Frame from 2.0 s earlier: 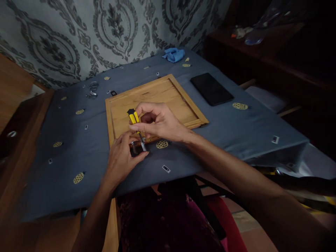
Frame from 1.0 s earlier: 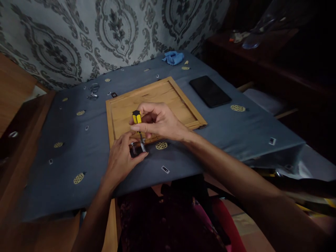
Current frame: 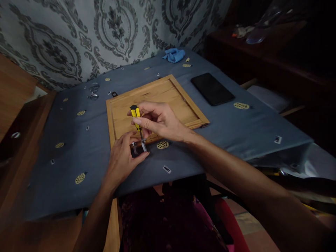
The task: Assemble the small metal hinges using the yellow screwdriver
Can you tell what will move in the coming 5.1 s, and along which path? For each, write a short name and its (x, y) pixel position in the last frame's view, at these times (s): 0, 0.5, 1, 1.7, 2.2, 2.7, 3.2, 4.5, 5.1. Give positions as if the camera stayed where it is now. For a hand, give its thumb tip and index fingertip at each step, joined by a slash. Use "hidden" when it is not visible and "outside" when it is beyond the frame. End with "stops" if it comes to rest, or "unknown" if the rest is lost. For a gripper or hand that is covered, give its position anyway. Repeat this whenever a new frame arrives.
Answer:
right hand: (130, 122)/(140, 123) (129, 130)/(137, 122) (130, 129)/(140, 122) (131, 112)/(149, 113) (128, 118)/(146, 117) (128, 123)/(139, 120) (128, 126)/(140, 123) (130, 123)/(138, 122) (128, 128)/(139, 126)

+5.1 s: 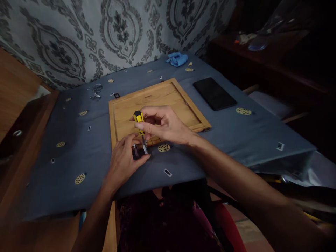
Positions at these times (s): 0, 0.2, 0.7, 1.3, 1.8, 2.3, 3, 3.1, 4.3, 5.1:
right hand: (132, 130)/(142, 128) (130, 135)/(144, 127) (133, 122)/(150, 118) (131, 128)/(142, 125) (133, 124)/(147, 122) (132, 123)/(148, 123) (131, 133)/(144, 128) (131, 134)/(147, 126) (129, 128)/(147, 124) (129, 136)/(147, 130)

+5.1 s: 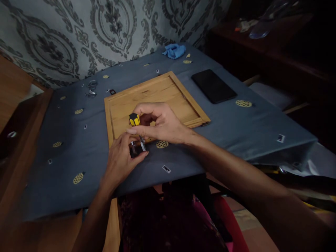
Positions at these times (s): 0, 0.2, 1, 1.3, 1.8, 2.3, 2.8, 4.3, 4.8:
yellow and black screwdriver: (138, 129) (136, 129) (141, 120) (138, 125) (137, 127) (137, 130) (144, 118) (145, 116) (139, 126)
left hand: (143, 149)/(137, 141) (143, 149)/(137, 140) (144, 149)/(137, 136) (144, 149)/(137, 136) (144, 149)/(137, 137) (144, 149)/(137, 140) (144, 150)/(137, 133) stops
right hand: (123, 133)/(142, 127) (127, 131)/(136, 129) (129, 120)/(145, 121) (124, 126)/(142, 124) (123, 130)/(140, 125) (126, 131)/(140, 131) (128, 115)/(146, 116) (130, 113)/(149, 115) (123, 124)/(144, 123)

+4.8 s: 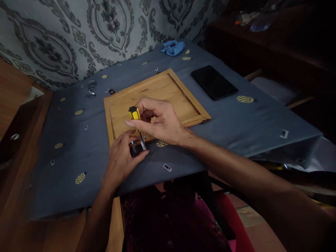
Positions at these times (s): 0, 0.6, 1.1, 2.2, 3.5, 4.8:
yellow and black screwdriver: (138, 125) (135, 127) (136, 126) (136, 126) (138, 125) (143, 118)
right hand: (121, 124)/(143, 122) (123, 129)/(138, 128) (123, 124)/(145, 122) (123, 127)/(137, 122) (123, 121)/(140, 121) (128, 108)/(150, 114)

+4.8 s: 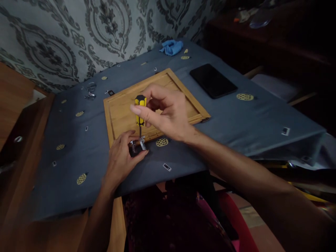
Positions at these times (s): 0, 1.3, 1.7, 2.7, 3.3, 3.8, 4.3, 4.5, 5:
yellow and black screwdriver: (140, 118) (134, 128) (135, 128) (135, 125) (135, 128) (140, 119) (139, 119) (140, 117) (137, 109)
left hand: (144, 149)/(136, 134) (144, 148)/(136, 139) (144, 148)/(136, 138) (144, 148)/(136, 135) (144, 148)/(136, 139) (144, 149)/(136, 135) (143, 149)/(137, 135) (145, 151)/(138, 135) (100, 157)/(90, 148)
right hand: (125, 108)/(147, 114) (121, 128)/(140, 127) (118, 128)/(142, 126) (120, 123)/(142, 124) (120, 129)/(141, 126) (123, 112)/(141, 116) (122, 114)/(141, 116) (124, 110)/(143, 114) (128, 102)/(141, 102)

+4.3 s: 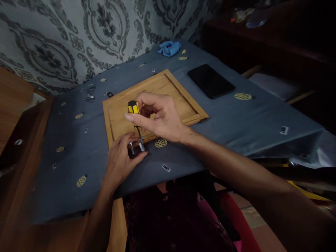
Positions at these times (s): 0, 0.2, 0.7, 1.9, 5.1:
yellow and black screwdriver: (136, 121) (137, 119) (136, 111) (150, 116) (150, 116)
left hand: (143, 150)/(136, 136) (144, 152)/(137, 137) (99, 158)/(89, 150) (89, 172)/(88, 167) (133, 214)/(130, 219)
right hand: (119, 116)/(138, 118) (121, 112)/(140, 116) (125, 104)/(138, 104) (183, 127)/(181, 125) unknown

